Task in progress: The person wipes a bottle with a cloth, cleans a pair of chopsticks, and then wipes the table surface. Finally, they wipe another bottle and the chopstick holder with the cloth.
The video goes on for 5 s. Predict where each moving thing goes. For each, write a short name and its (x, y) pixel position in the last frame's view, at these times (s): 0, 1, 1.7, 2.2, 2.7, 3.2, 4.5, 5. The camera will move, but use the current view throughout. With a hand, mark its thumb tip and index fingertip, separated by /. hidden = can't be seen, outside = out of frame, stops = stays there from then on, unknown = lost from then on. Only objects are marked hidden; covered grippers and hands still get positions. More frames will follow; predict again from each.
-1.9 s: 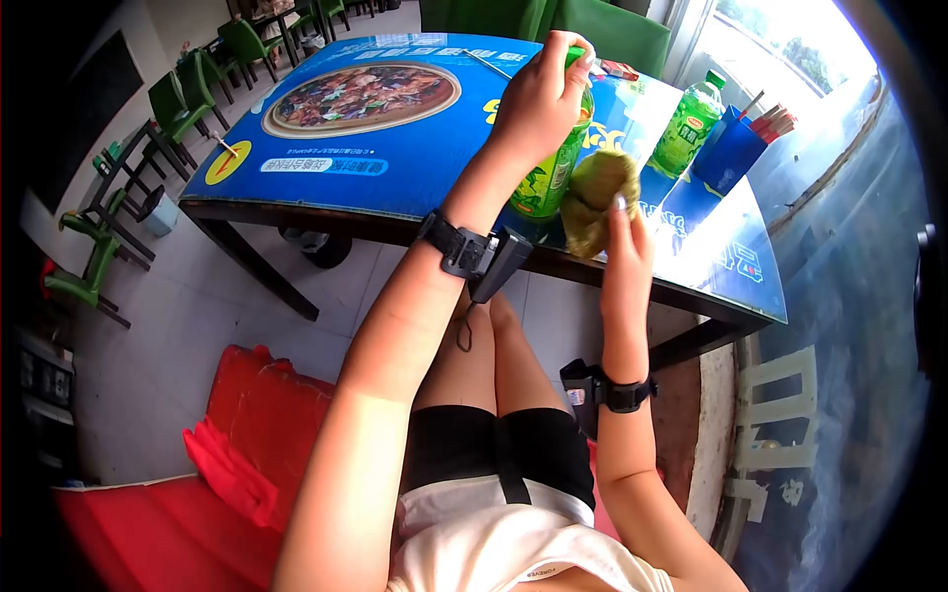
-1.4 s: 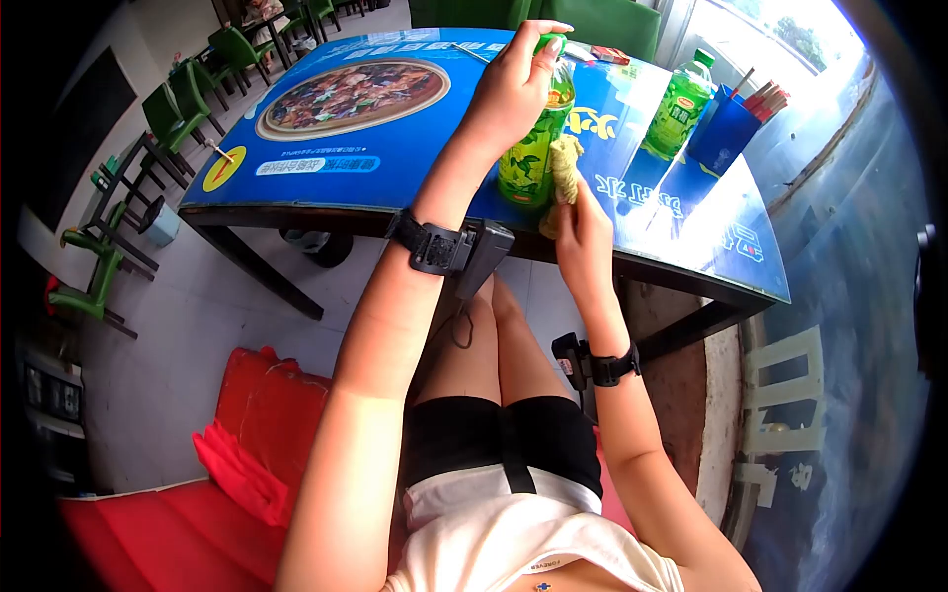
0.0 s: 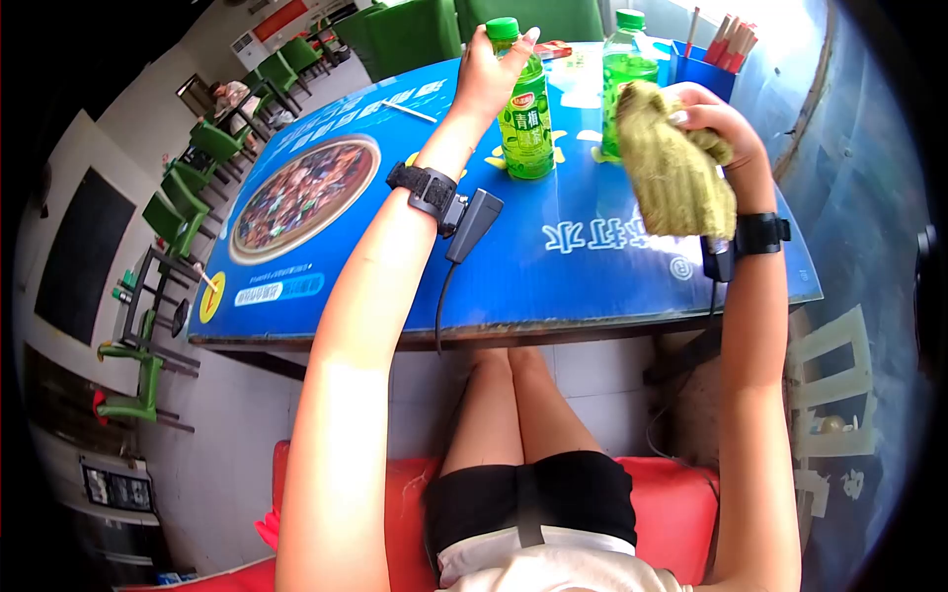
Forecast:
green tea bottle: (523, 107) (554, 78) stops
olive green cloth: (671, 163) (610, 200) (581, 202) (560, 190) (505, 166) (525, 249) (558, 194) (584, 159)
wooden chopstick: (410, 111) (410, 111) (457, 159) (443, 110) (524, 198) (595, 258) (579, 223) (522, 132)
left hand: (534, 41)/(515, 39) (460, 120)/(473, 115) (466, 179)/(454, 191) (428, 166)/(423, 179) (455, 241)/(436, 261) (473, 143)/(481, 168) (649, 367)/(676, 358) (439, 93)/(474, 120)
right hand: (677, 112)/(656, 98) (600, 163)/(582, 155) (580, 166)/(567, 161) (563, 151)/(556, 153) (550, 138)/(528, 140) (521, 200)/(504, 208) (563, 144)/(545, 151) (589, 112)/(567, 118)

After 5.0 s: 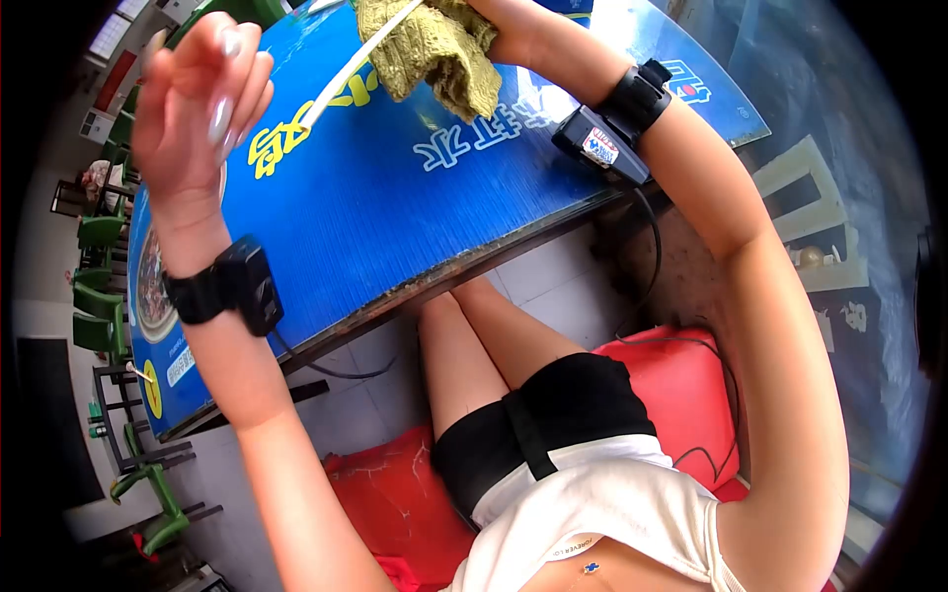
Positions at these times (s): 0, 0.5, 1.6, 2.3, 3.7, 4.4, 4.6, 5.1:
olive green cloth: (430, 52) (419, 150) (377, 96) (391, 77) (347, 117) (392, 136) (404, 144) (374, 137)
wooden chopstick: (360, 59) (418, 200) (361, 115) (377, 121) (363, 92) (307, 73) (314, 78) (350, 81)
left hand: (164, 71)/(230, 70) (330, 71)/(345, 60) (275, 52)/(285, 56) (290, 41)/(293, 74) (263, 36)/(294, 49) (196, 84)/(216, 75) (212, 71)/(235, 64) (245, 64)/(277, 61)
right hand: outside/(391, 15) (394, 82)/(387, 100) (401, 12)/(357, 39) (388, 22)/(375, 46) (368, 39)/(342, 69) (361, 96)/(365, 105) (376, 103)/(378, 108) (351, 88)/(356, 103)

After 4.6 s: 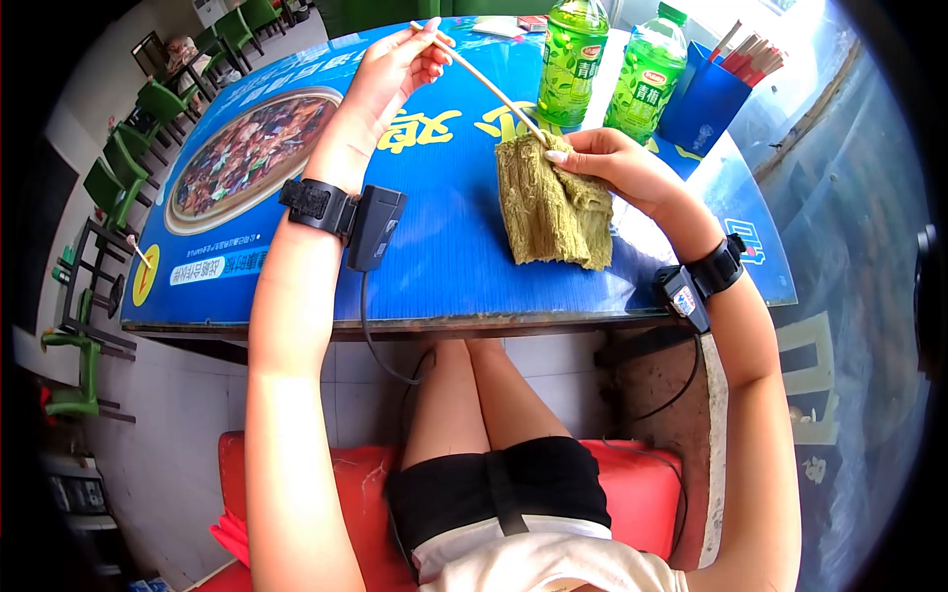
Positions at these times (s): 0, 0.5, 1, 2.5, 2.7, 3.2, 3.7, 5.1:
olive green cloth: (552, 201) (545, 185) (562, 174) (555, 96) (571, 90) (650, 61) (693, 68) (587, 129)
wooden chopstick: (504, 101) (549, 129) (431, 75) (597, 87) (617, 79) (593, 123) (468, 76) (429, 103)
left hand: (429, 29)/(448, 39) (482, 50)/(498, 67) (331, 25)/(352, 32) (574, 227)/(558, 237) (579, 172)/(543, 194) (550, 151)/(504, 184) (414, 97)/(400, 130) (586, 109)/(572, 114)
right hand: (553, 157)/(543, 160) (558, 137)/(540, 147) (568, 131)/(554, 140) (607, 89)/(592, 68) (624, 82)/(605, 59) (695, 64)/(681, 41) (720, 74)/(715, 54) (624, 106)/(582, 90)

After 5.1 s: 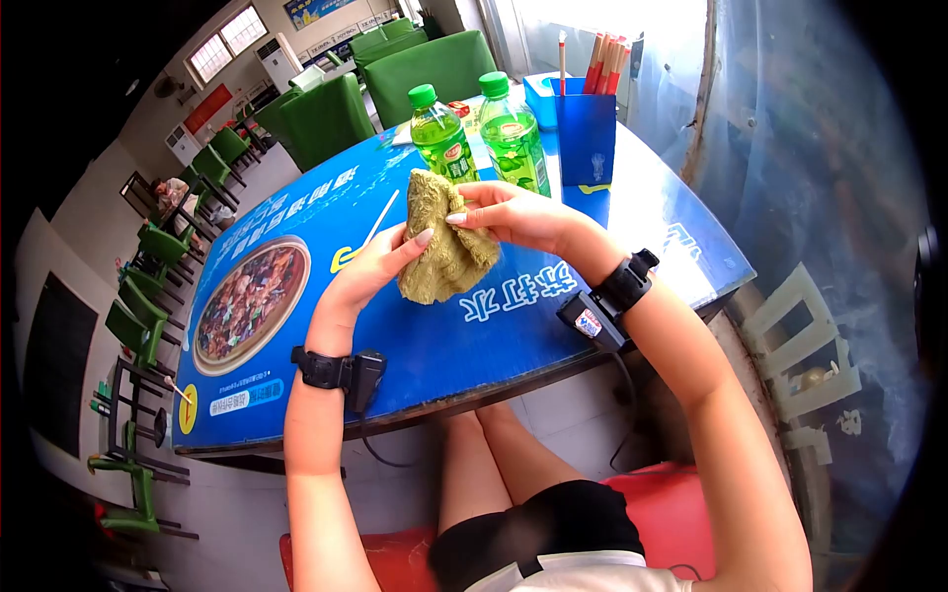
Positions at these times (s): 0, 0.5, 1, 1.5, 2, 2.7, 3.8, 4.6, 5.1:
olive green cloth: (443, 240) (442, 259) (440, 267) (441, 268) (316, 340) (438, 555) hidden (555, 513) (556, 516)
blue chopstick holder: (587, 144) (587, 144) (590, 143) (594, 166) (599, 264) (459, 318) stops
left hand: (428, 230)/(441, 224) (428, 243)/(444, 234) (425, 248)/(446, 244) (427, 254)/(446, 250) (284, 335)/(279, 302) (436, 564)/(421, 543) unknown
right hand: (452, 214)/(431, 208) (655, 79)/(644, 75) (571, 102)/(598, 86) (582, 126)/(611, 96) (596, 232)/(628, 187) (449, 560)/(422, 506) unknown

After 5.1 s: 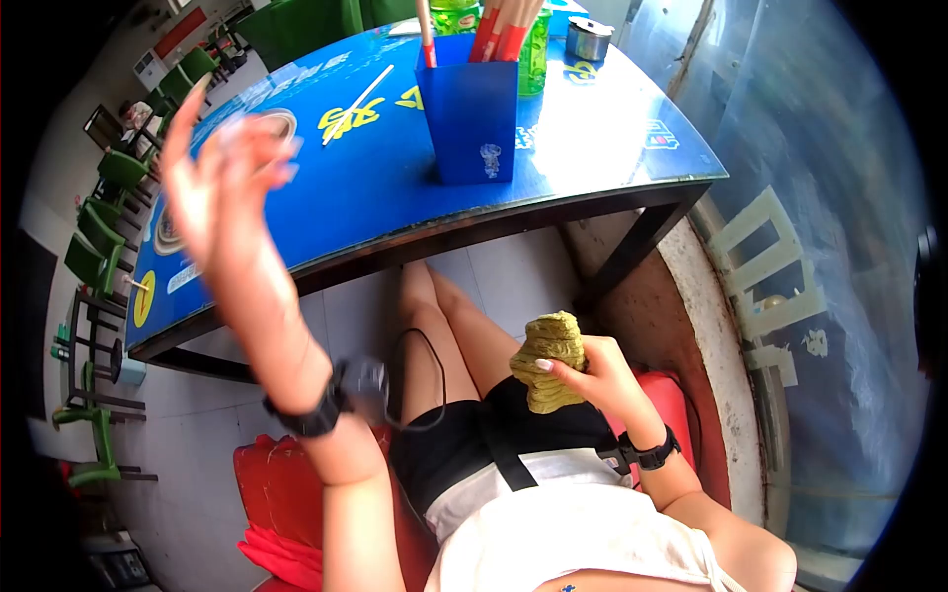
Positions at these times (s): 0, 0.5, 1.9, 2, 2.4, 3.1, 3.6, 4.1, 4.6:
olive green cloth: (550, 360) (595, 345) (532, 199) (562, 228) (570, 275) (576, 277) (578, 280) (570, 286) (495, 312)
left hand: (223, 155)/(201, 103) (454, 70)/(418, 38) (520, 112)/(378, 75) (466, 177)/(338, 111) outside outside outside outside (465, 299)/(453, 273)
right hand: (550, 364)/(551, 354) (592, 336)/(594, 333) (536, 243)/(540, 195) (561, 269)/(564, 226) (573, 299)/(574, 271) (579, 300)/(581, 272) (581, 301)/(581, 274) (570, 310)/(566, 283) (526, 320)/(517, 298)

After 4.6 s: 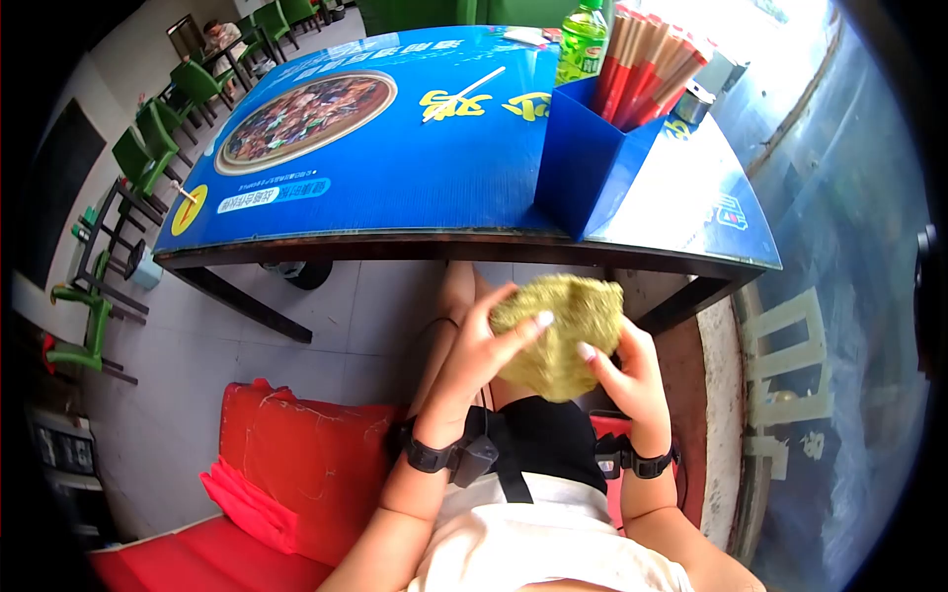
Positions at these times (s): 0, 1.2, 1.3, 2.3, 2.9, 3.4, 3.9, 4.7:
olive green cloth: (560, 334) (533, 185) (498, 160) (601, 160) (597, 179) (584, 125) (564, 92) (585, 144)
blue chopstick holder: (594, 166) (594, 166) (594, 166) (652, 155) (651, 153) (641, 160) (647, 155) (647, 155)
left hand: (539, 315)/(530, 286) (517, 211)/(503, 199) (497, 173)/(482, 167) (586, 191)/(574, 171) (589, 205)/(579, 183) (578, 135)/(569, 118) (574, 128)/(563, 112) (587, 152)/(576, 134)
right hand: (586, 350)/(583, 328) (634, 287)/(630, 290) (641, 261)/(645, 260) (672, 198)/(685, 187) (675, 197)/(685, 190) (645, 196)/(695, 173) (696, 189)/(699, 164) (683, 180)/(684, 169)

